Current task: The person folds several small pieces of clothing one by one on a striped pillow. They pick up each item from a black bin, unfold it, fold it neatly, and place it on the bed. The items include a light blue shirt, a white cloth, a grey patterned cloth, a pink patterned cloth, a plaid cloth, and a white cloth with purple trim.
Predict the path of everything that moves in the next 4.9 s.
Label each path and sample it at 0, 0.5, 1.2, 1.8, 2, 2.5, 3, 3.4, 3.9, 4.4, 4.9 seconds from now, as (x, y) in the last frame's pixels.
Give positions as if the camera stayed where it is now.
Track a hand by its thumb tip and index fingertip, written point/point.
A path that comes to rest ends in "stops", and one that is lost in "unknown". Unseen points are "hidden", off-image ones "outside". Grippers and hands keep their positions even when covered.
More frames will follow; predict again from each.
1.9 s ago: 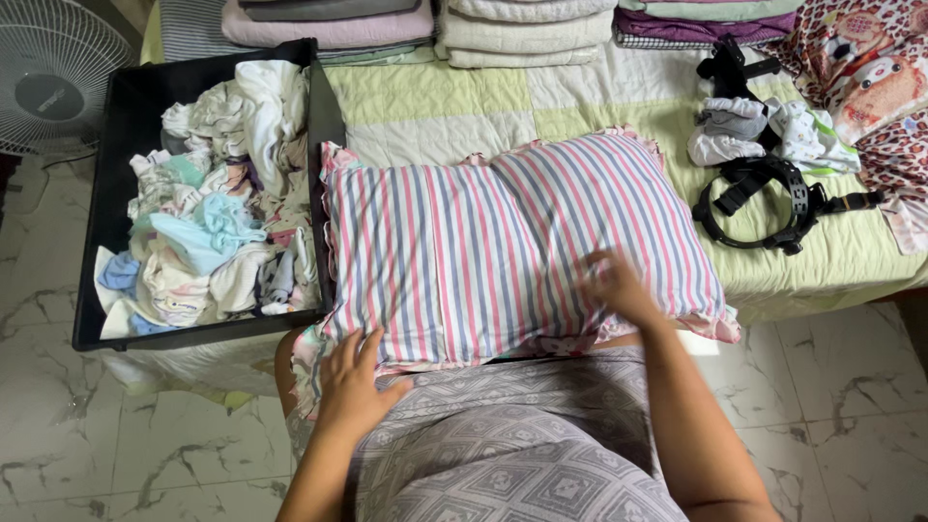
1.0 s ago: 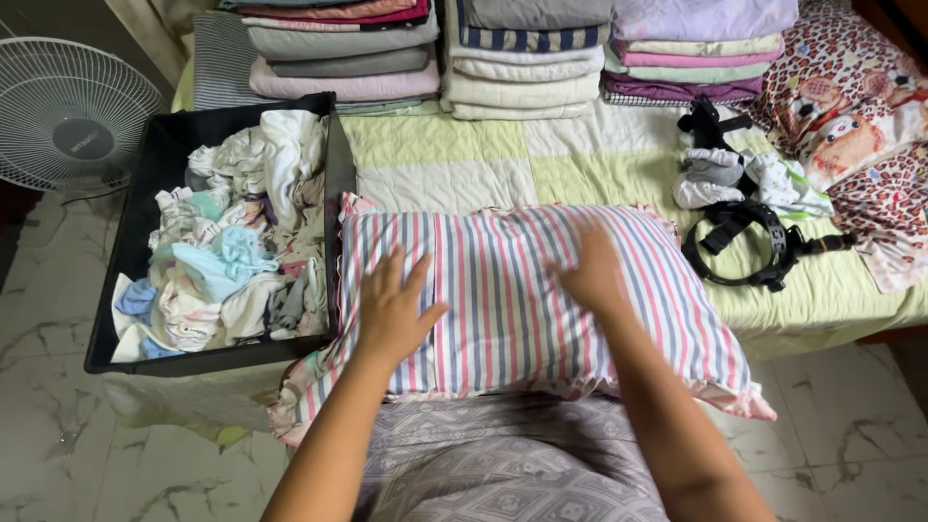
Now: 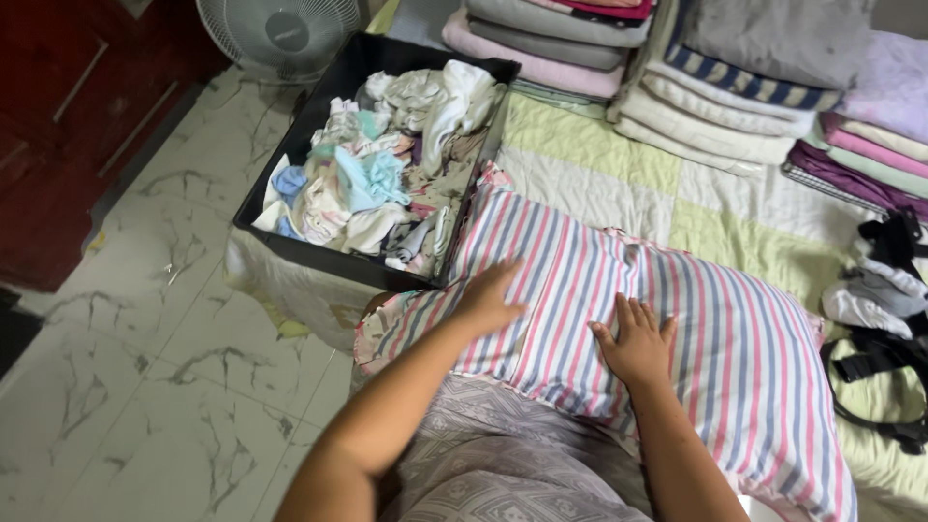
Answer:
light blue baby shirt: (371, 178) (367, 178) (608, 342) (592, 303) (559, 294) (557, 286) (557, 286) (549, 291) (554, 284) (603, 253) (549, 307)
left hand: (522, 308)/(518, 260) (361, 192)/(356, 186) (592, 328)/(585, 293) (484, 287)/(487, 284) (484, 295)/(473, 286) (600, 508)/(663, 454) (571, 381)/(573, 320) (489, 312)/(483, 288) (558, 340)/(610, 300) (505, 194)/(521, 180) (481, 378)/(484, 353)
right hand: (593, 322)/(623, 294) (596, 319)/(625, 291) (645, 313)/(601, 278) (673, 322)/(697, 306) (637, 333)/(655, 314) (569, 352)/(600, 308) (573, 349)/(606, 306) (590, 330)/(613, 315) (558, 347)/(559, 329) (719, 285)/(730, 266) (622, 399)/(626, 372)

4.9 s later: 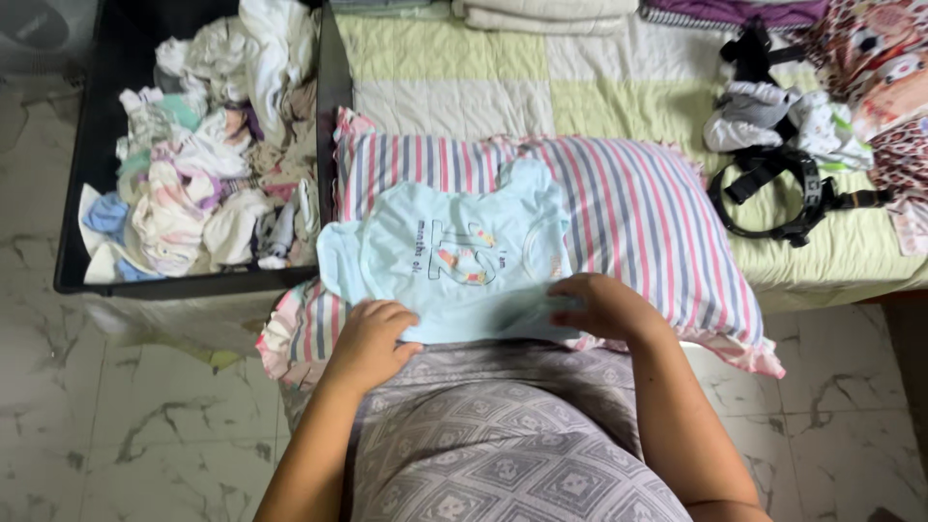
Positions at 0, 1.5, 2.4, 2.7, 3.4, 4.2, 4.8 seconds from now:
light blue baby shirt: (457, 258) (459, 223) (507, 265) (504, 278) (513, 218) (524, 273) (517, 277)
left hand: (417, 349)/(413, 325) (371, 257)/(366, 211) (402, 311)/(412, 265) (381, 328)/(379, 307) (341, 202)/(326, 162) (394, 296)/(374, 286) (383, 314)/(372, 312)
right hand: (555, 320)/(553, 293) (570, 204)/(571, 191) (625, 251)/(634, 237) (641, 274)/(647, 265) (697, 161)/(715, 141) (631, 241)/(651, 226) (620, 287)/(611, 279)

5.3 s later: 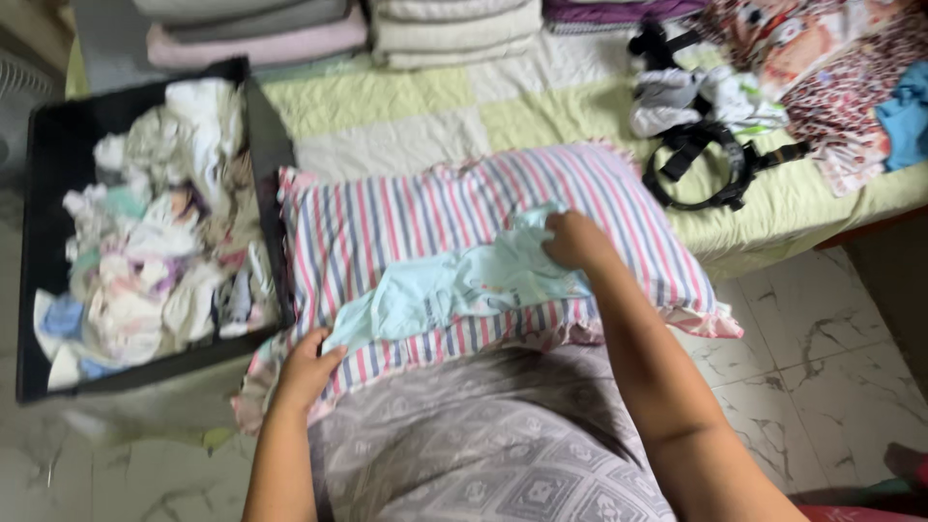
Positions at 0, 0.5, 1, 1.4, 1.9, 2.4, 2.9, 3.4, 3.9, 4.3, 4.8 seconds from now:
light blue baby shirt: (461, 283) (462, 279) (464, 290) (466, 293) (463, 291) (460, 295) (449, 301) (456, 298) (495, 289) (510, 276) (516, 275)
left hand: (343, 348)/(338, 335) (324, 337)/(314, 329) (316, 338)/(320, 340) (320, 342)/(324, 344) (319, 344)/(324, 344) (331, 339)/(320, 327) (326, 335)/(327, 345) (319, 333)/(319, 346) (455, 291)/(452, 295) (433, 285)/(425, 266) (448, 286)/(432, 244)
right hand: (550, 241)/(550, 221) (555, 259)/(569, 202) (590, 263)/(593, 237) (565, 237)/(580, 211) (534, 221)/(545, 210) (549, 212)/(563, 194) (431, 293)/(429, 276) (418, 319)/(412, 286) (508, 297)/(517, 259) (581, 260)/(594, 240) (510, 292)/(522, 266)

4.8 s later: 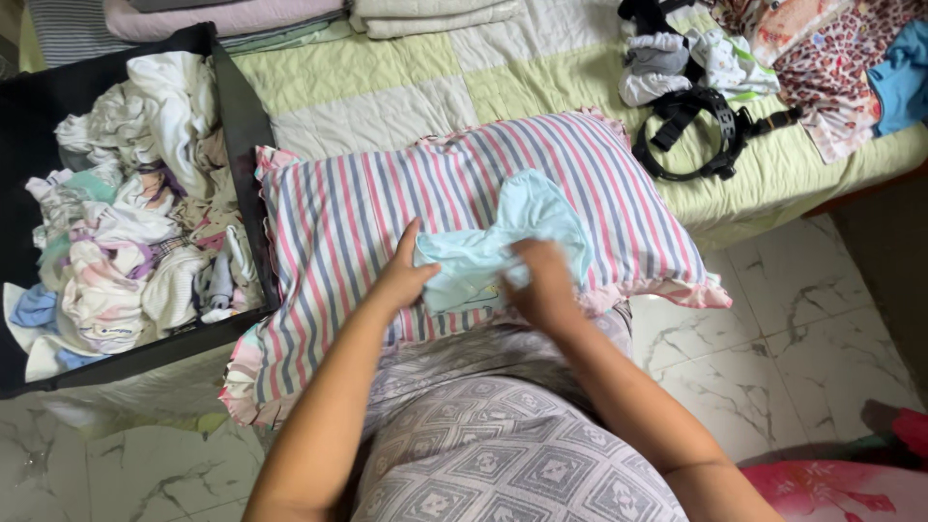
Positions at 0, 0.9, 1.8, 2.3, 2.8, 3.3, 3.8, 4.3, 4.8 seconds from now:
light blue baby shirt: (505, 254) (518, 252) (402, 161) (384, 274) (386, 264) (406, 291) (410, 290) (413, 295) (406, 268)
left hand: (435, 266)/(419, 223) (447, 260)/(441, 240) (366, 183)/(354, 163) (373, 348)/(372, 325) (377, 293)/(362, 297) (372, 265)/(342, 264) (352, 266)/(341, 267) (384, 245)/(364, 229) (390, 316)/(394, 287)
right hand: (498, 271)/(509, 244) (458, 333)/(462, 278) (442, 181)/(427, 160) (456, 337)/(419, 323) (427, 271)/(442, 268) (463, 340)/(449, 337) (473, 343)/(446, 338) (453, 355)/(439, 342) (453, 309)/(447, 307)

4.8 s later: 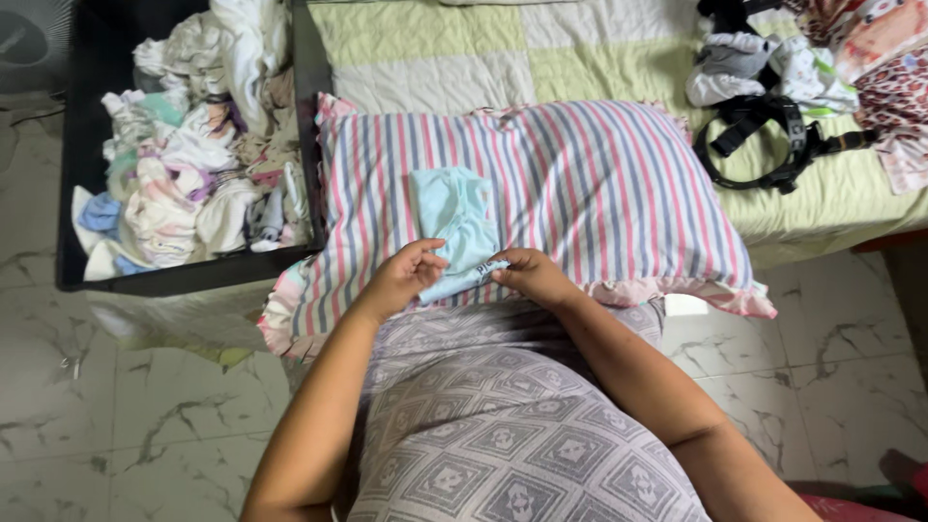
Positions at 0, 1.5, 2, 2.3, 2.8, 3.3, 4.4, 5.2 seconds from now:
light blue baby shirt: (457, 232) (450, 216) (444, 200) (443, 192) (458, 102) (412, 89) stops
white baby onesie: (226, 215) (226, 215) (226, 215) (226, 215) (226, 215) (226, 215) (240, 202) (446, 237)
left hand: (438, 273)/(444, 248) (424, 191)/(389, 177) (415, 205)/(416, 195) (421, 217)/(418, 194) (390, 218)/(408, 203) (395, 220)/(411, 209) (230, 199)/(230, 198) (438, 228)/(429, 215)
right hand: (496, 279)/(490, 276) (469, 205)/(476, 160) (433, 263)/(441, 183) (434, 225)/(447, 176) (487, 87)/(461, 85) (430, 111)/(422, 122) (443, 247)/(440, 208) (460, 243)/(448, 219)

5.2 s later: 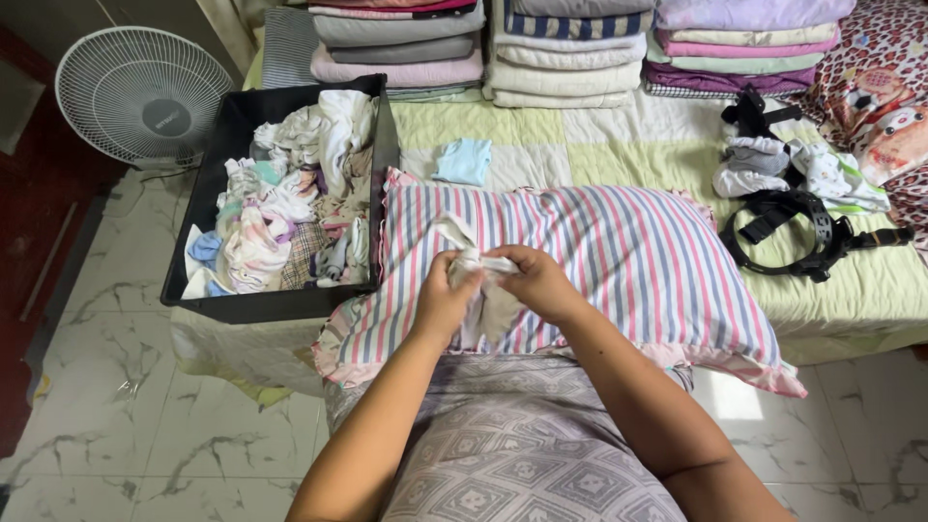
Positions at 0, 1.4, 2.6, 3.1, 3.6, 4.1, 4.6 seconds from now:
white baby onesie: (480, 276) (483, 291) (513, 280) (515, 282) (519, 277) (514, 273) (512, 272)
left hand: (475, 268)/(467, 257) (433, 285)/(436, 273) (432, 304)/(428, 286) (437, 320)/(447, 305) (440, 270)/(439, 272) (440, 272)/(431, 279) (453, 293)/(437, 261)
right hand: (492, 282)/(483, 261) (538, 282)/(551, 252) (614, 267)/(629, 232) (610, 293)/(606, 286) (609, 265)/(619, 269) (601, 267)/(629, 251) (577, 245)/(595, 228)

